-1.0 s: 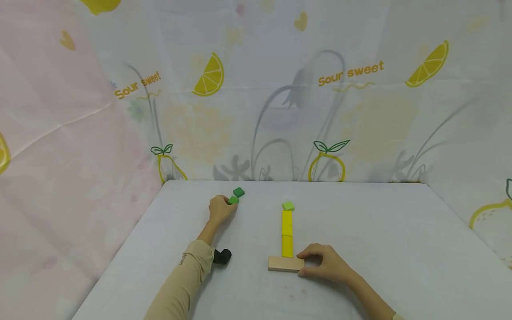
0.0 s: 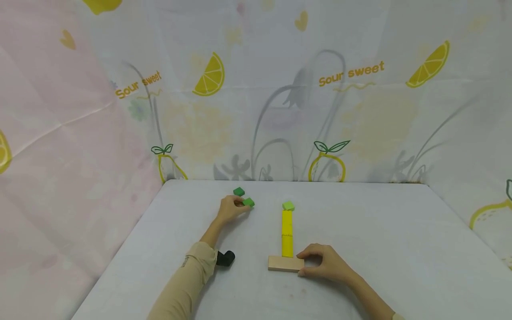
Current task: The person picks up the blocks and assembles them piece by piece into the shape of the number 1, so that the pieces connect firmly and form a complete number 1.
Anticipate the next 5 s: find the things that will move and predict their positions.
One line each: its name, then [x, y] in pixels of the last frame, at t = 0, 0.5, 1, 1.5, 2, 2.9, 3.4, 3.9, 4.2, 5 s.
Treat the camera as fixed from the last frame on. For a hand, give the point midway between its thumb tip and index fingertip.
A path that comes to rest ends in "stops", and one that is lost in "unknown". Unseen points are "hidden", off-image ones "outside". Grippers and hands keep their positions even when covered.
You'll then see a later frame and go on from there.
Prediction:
green square block: [249, 203] [256, 203] [262, 203] [265, 203] [271, 203] [276, 204] stops
left hand: [242, 205] [250, 206] [255, 205] [259, 205] [264, 206] [270, 207] [272, 207] stops

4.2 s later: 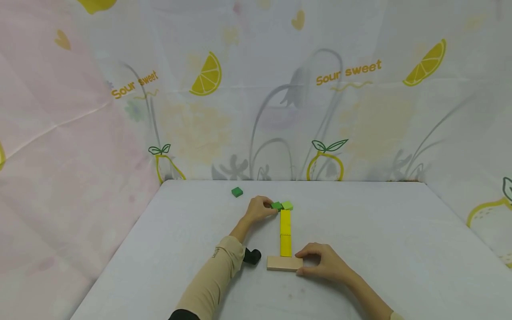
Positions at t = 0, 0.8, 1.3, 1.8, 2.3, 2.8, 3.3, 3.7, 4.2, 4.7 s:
right hand: [292, 266] [292, 266] [292, 265] [292, 266] [292, 262] [297, 245] [297, 220] [294, 208] [288, 203] [284, 205]

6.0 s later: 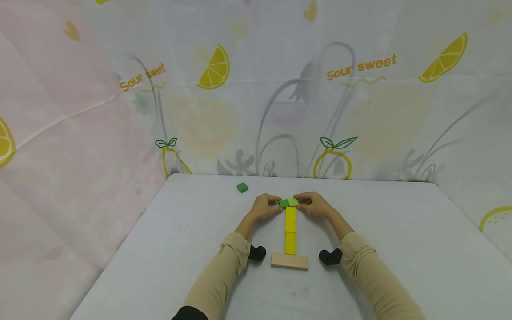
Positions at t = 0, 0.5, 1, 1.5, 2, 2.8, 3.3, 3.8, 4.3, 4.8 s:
dark green square block: [242, 188] [242, 188] [242, 188] [242, 188] [242, 188] [242, 188] [244, 187] [248, 191] [252, 194] [260, 199]
left hand: [278, 206] [276, 204] [258, 197] [240, 192] stops

